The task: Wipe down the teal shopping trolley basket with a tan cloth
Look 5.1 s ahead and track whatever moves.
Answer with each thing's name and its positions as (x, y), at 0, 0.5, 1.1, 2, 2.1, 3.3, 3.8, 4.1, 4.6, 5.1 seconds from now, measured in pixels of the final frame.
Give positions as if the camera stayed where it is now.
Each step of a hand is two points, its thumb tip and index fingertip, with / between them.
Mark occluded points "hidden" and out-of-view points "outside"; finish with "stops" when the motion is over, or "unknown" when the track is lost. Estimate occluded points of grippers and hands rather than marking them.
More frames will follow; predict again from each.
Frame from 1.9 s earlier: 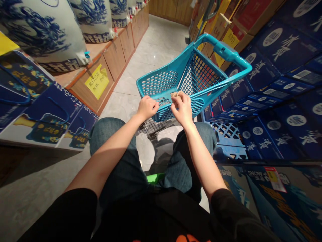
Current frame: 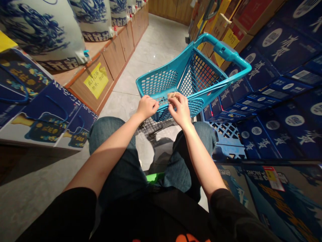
tan cloth: (173, 97) (167, 98) (164, 101) (163, 101) (169, 98) (169, 99) (165, 99) (177, 95) (174, 97) (166, 98)
right hand: (170, 105)/(167, 100) (166, 107)/(162, 104) (164, 109)/(160, 105) (164, 112)/(158, 106) (169, 108)/(164, 102) (167, 109)/(163, 102) (166, 110)/(161, 104) (173, 105)/(170, 99) (170, 107)/(167, 100) (166, 110)/(162, 103)

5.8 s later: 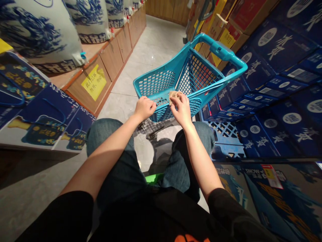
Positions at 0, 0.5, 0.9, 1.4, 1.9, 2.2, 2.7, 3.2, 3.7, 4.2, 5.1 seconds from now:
teal shopping trolley: (182, 80) (182, 80) (182, 80) (182, 80) (182, 80) (183, 81) (182, 80) (182, 80) (182, 80) (183, 80) (176, 71)
tan cloth: (174, 95) (175, 95) (174, 95) (177, 94) (177, 94) (165, 99) (169, 97) (171, 96) (170, 97) (166, 99) (168, 87)
left hand: (155, 103)/(152, 111) (155, 103)/(152, 111) (155, 103)/(152, 111) (155, 103)/(152, 111) (155, 103)/(152, 111) (155, 104)/(153, 111) (155, 104)/(153, 111) (156, 104)/(153, 111) (156, 104)/(153, 111) (156, 104)/(153, 111) (154, 92)/(151, 100)
right hand: (171, 105)/(167, 99) (173, 105)/(169, 99) (172, 106)/(168, 100) (174, 105)/(171, 99) (173, 106)/(171, 99) (164, 111)/(160, 103) (167, 109)/(164, 101) (169, 108)/(166, 100) (167, 109)/(163, 101) (164, 112)/(160, 103) (168, 97)/(163, 90)

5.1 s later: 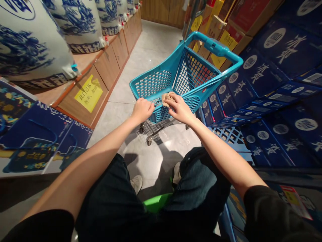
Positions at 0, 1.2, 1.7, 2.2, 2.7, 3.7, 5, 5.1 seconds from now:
teal shopping trolley: (176, 81) (161, 72) (159, 70) (159, 71) (162, 72) stops
tan cloth: (168, 99) (162, 85) (163, 81) (160, 86) (162, 86) (159, 88) stops
left hand: (153, 104)/(150, 112) (152, 93)/(150, 100) (152, 94)/(150, 103) (152, 96)/(149, 105) (151, 97)/(145, 105) (153, 97)/(150, 106) stops
right hand: (169, 109)/(162, 102) (161, 96)/(156, 91) (163, 95)/(156, 88) (162, 99)/(154, 93) (162, 100)/(157, 92) (162, 102)/(155, 94) stops

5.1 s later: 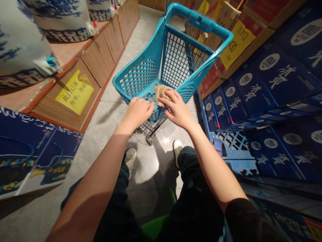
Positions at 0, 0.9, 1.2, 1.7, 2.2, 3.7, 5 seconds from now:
teal shopping trolley: (165, 72) (165, 72) (166, 72) (165, 72) (166, 72) (163, 73) (172, 77)
tan cloth: (162, 93) (161, 91) (172, 84) (169, 87) (167, 89) (170, 86) (182, 86)
left hand: (153, 104)/(150, 113) (154, 103)/(150, 112) (156, 105)/(154, 110) (156, 104)/(153, 110) (163, 109)/(160, 106) (146, 109)/(149, 109) (146, 101)/(142, 105)
right hand: (167, 110)/(156, 99) (164, 110)/(155, 100) (172, 104)/(164, 93) (171, 106)/(163, 94) (169, 107)/(161, 96) (167, 94)/(165, 91) (176, 102)/(174, 90)

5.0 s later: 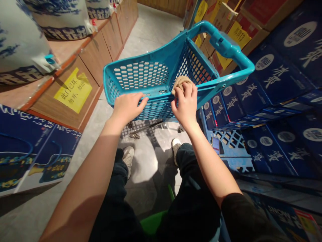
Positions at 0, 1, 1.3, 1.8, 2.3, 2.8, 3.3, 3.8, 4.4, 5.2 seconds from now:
tan cloth: (181, 84) (162, 89) (175, 88) (174, 89) (175, 87) (171, 88) (167, 88) (164, 89) (161, 90) (172, 88)
right hand: (175, 100)/(173, 89) (161, 109)/(155, 93) (170, 100)/(167, 93) (168, 101)/(165, 94) (167, 103)/(165, 92) (165, 105)/(162, 93) (164, 106)/(159, 94) (161, 104)/(158, 95) (159, 107)/(155, 95) (165, 100)/(163, 94)

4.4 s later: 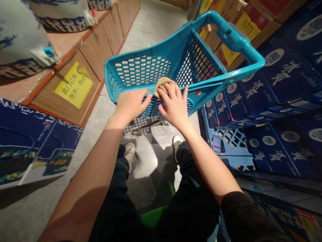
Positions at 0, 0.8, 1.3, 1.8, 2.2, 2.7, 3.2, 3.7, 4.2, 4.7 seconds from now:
tan cloth: (164, 85) (175, 84) (171, 85) (171, 83) (182, 82) (180, 82) (177, 81) (171, 84) (168, 84) (165, 84)
right hand: (161, 103)/(156, 91) (167, 96)/(165, 90) (164, 98)/(161, 89) (166, 100)/(162, 90) (174, 95)/(171, 88) (172, 96)/(170, 88) (170, 96)/(167, 88) (166, 98)/(162, 91) (164, 102)/(161, 91) (163, 102)/(158, 91)

